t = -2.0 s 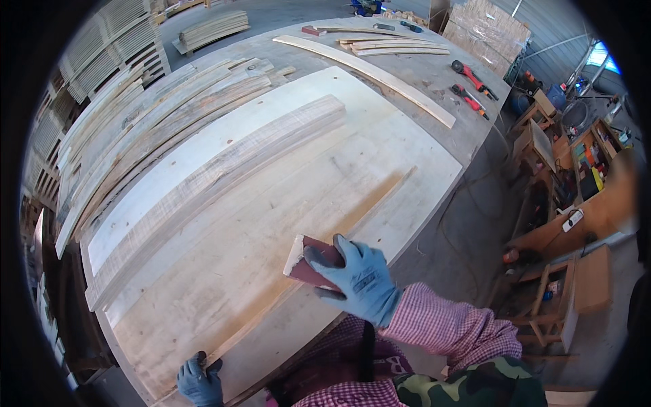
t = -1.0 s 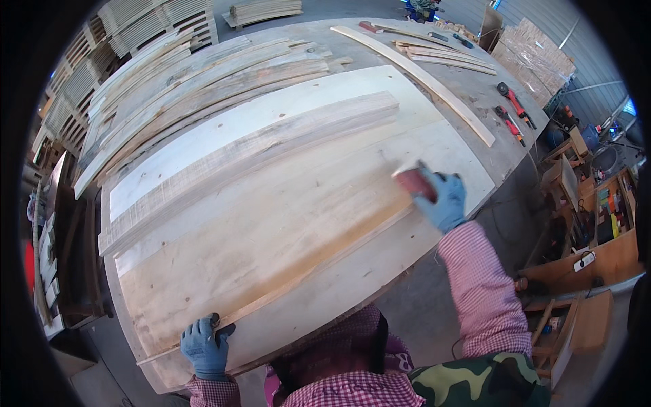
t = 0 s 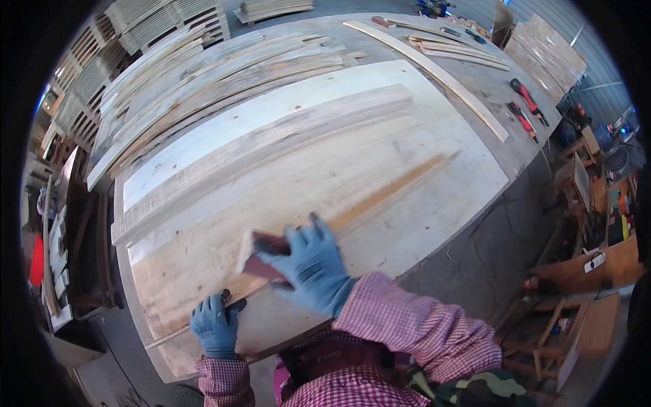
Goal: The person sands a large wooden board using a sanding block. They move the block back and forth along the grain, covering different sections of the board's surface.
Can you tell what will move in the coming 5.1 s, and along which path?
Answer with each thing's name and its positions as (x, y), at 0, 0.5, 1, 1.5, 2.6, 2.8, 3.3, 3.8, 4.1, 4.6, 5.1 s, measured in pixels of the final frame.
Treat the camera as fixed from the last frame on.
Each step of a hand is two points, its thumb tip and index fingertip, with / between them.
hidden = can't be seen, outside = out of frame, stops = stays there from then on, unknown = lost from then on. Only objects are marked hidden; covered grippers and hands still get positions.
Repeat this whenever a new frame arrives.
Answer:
sanding block with dark red sandpaper: (267, 256) (293, 221) (424, 165) (368, 176) (246, 255) (359, 182) (248, 260) (363, 206) (373, 209) (310, 248) (422, 169)
long thin wooden board with a dark knot: (317, 237) (298, 248) (306, 243) (296, 246) (302, 241) (294, 249) (318, 231) (327, 249) (326, 249) (330, 244) (331, 230)
left hand: (238, 306)/(225, 297) (238, 303)/(225, 290) (241, 296)/(227, 285) (238, 299)/(229, 285) (237, 298)/(227, 283) (238, 298)/(227, 285) (237, 297)/(223, 286) (235, 309)/(231, 293) (234, 313)/(230, 297) (242, 309)/(230, 293) (236, 304)/(224, 291)
right hand: (281, 278)/(267, 243) (302, 242)/(295, 209) (416, 173)/(428, 147) (369, 193)/(375, 166) (260, 278)/(249, 240) (358, 202)/(365, 171) (264, 276)/(250, 244) (369, 224)/(372, 194) (379, 226)/(378, 196) (322, 274)/(314, 237) (416, 188)/(425, 161)

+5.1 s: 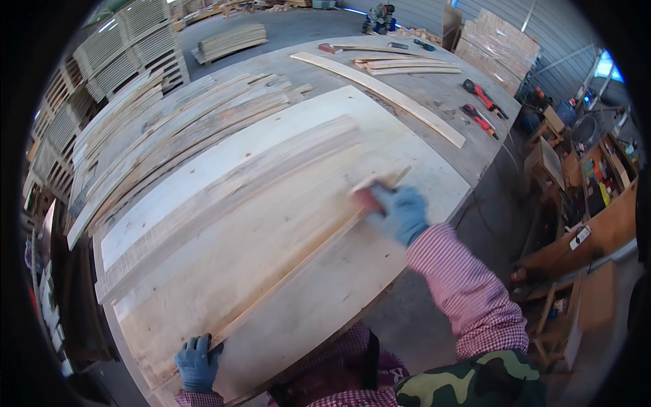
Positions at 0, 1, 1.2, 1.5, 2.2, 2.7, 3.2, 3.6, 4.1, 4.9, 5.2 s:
sanding block with dark red sandpaper: (370, 196) (329, 206) (388, 155) (333, 193) (344, 184) (327, 208) (238, 295) (340, 211) (341, 205) (350, 205) (246, 303)
long thin wooden board with a dark knot: (295, 270) (294, 257) (301, 247) (285, 255) (271, 274) (268, 281) (260, 297) (274, 286) (297, 267) stops
left hand: (218, 351)/(206, 341) (212, 343)/(196, 338) (212, 340)/(194, 335) (209, 340)/(191, 335) (213, 338)/(195, 332) (218, 336)/(202, 331) (219, 348)/(203, 337) (181, 380)/(169, 374) (218, 352)/(206, 342) stops
right hand: (368, 217)/(373, 188) (335, 228)/(330, 195) (383, 167)/(396, 144) (335, 214)/(344, 178) (345, 206)/(354, 170) (321, 233)/(327, 192) (259, 314)/(241, 277) (340, 231)/(348, 193) (341, 224)/(347, 190) (339, 221)/(345, 190) (250, 313)/(250, 283)

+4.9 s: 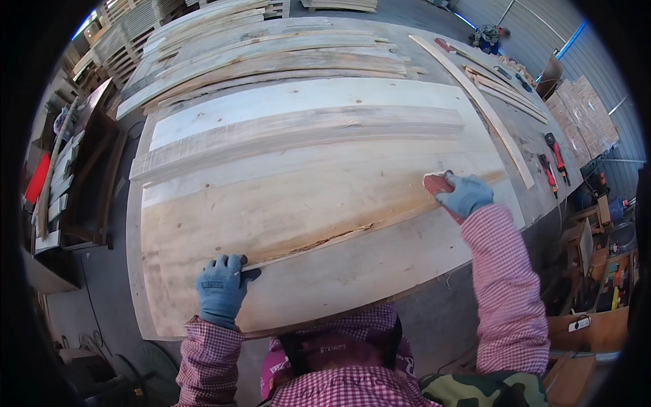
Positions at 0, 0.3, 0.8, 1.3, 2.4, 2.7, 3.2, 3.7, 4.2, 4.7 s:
sanding block with dark red sandpaper: (440, 188) (314, 236) (395, 202) (426, 187) (347, 209) (460, 168) (340, 203) (360, 203) (426, 199) (272, 249)
long thin wooden board with a dark knot: (372, 225) (373, 221) (369, 222) (381, 219) (387, 208) (393, 207) (393, 204) (381, 204) (369, 224) (370, 221)
left hand: (248, 276)/(238, 263) (249, 276)/(236, 265) (251, 277)/(238, 266) (244, 280)/(235, 266) (232, 269)/(223, 259) (236, 269)/(227, 258) (237, 267)/(223, 257) (244, 271)/(232, 260) (236, 286)/(224, 262) (239, 285)/(211, 250)
right hand: (427, 197)/(438, 174) (319, 247)/(322, 218) (392, 215)/(399, 191) (421, 203)/(432, 177) (355, 227)/(368, 190) (445, 179)/(465, 159) (344, 225)/(352, 188) (355, 230)/(367, 190) (420, 218)/(429, 180) (286, 273)/(276, 230)

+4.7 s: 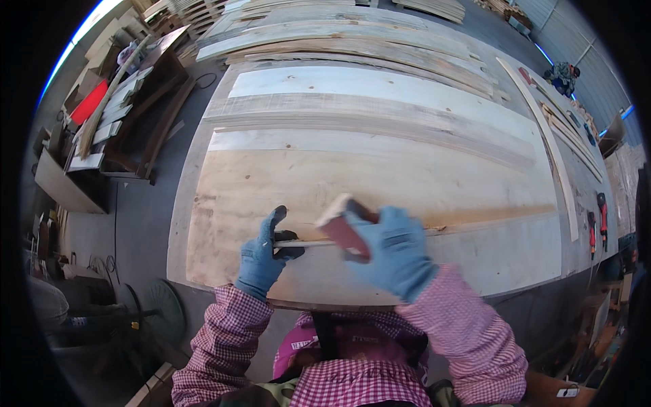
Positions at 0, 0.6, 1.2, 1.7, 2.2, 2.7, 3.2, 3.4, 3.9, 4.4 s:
sanding block with dark red sandpaper: (347, 226) (334, 233) (358, 226) (407, 229) (343, 231) (302, 238) (298, 237) (313, 235) (298, 234) (441, 222)
long thin wooden board with a dark knot: (442, 227) (449, 228) (434, 228) (428, 232) (422, 228) (422, 229) (419, 229) (423, 228) (433, 222) (434, 230)
left hand: (295, 253)/(278, 210) (298, 254)/(281, 214) (304, 254)/(274, 211) (305, 255)/(271, 208) (299, 250)/(262, 207) (301, 243)/(255, 202) (299, 241)/(253, 200) (299, 240)/(255, 201) (288, 230)/(260, 204) (294, 245)/(255, 206)
right hand: (353, 254)/(357, 208) (345, 250)/(343, 213) (373, 255)/(358, 214) (408, 257)/(401, 216) (340, 244)/(335, 215) (306, 251)/(313, 216) (293, 247)/(306, 215) (305, 246)/(316, 215) (289, 239)/(309, 224) (431, 227)/(444, 210)

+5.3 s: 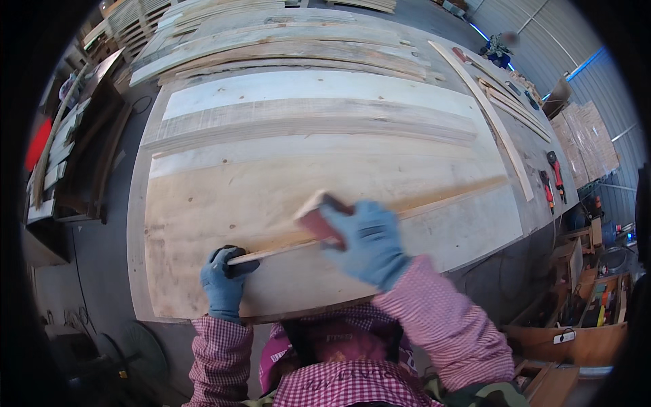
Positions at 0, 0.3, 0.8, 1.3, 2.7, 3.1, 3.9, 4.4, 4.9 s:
sanding block with dark red sandpaper: (324, 219) (383, 201) (271, 221) (384, 185) (356, 200) (275, 220) (461, 185) (423, 196) (380, 244)
long thin wooden board with a dark knot: (392, 213) (391, 213) (386, 205) (385, 205) (389, 204) (391, 202) (428, 201) (419, 203) (383, 235)
left hand: (251, 263)/(239, 253) (248, 262)/(235, 251) (247, 252)/(230, 246) (253, 249)/(233, 245) (254, 249)/(237, 242) (242, 252)/(226, 249) (341, 260)/(339, 219) (359, 227)/(359, 209) (276, 280)/(281, 257)
right hand: (332, 245)/(333, 202) (377, 226)/(385, 186) (282, 247)/(276, 206) (373, 206)/(382, 172) (351, 226)/(346, 191) (285, 241)/(275, 211) (453, 197)/(470, 179) (412, 215)/(430, 186) (371, 272)/(382, 231)

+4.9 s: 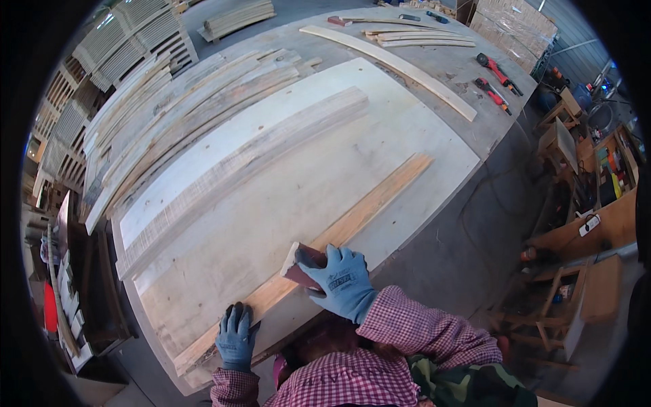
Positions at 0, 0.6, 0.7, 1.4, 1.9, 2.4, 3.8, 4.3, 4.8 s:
sanding block with dark red sandpaper: (306, 267) (316, 274) (314, 275) (390, 191) (287, 259) (298, 252) (340, 234) (398, 176) (421, 160)
long thin wooden board with a dark knot: (323, 247) (315, 266) (316, 267) (312, 270) (310, 272) (321, 264) (325, 262) (330, 261) (331, 259)
right hand: (313, 292)/(300, 256) (320, 297)/(308, 260) (319, 298)/(308, 261) (383, 208)/(391, 180) (298, 276)/(288, 245) (307, 268)/(301, 235) (342, 253)/(340, 223) (394, 190)/(405, 168) (415, 172)/(428, 152)

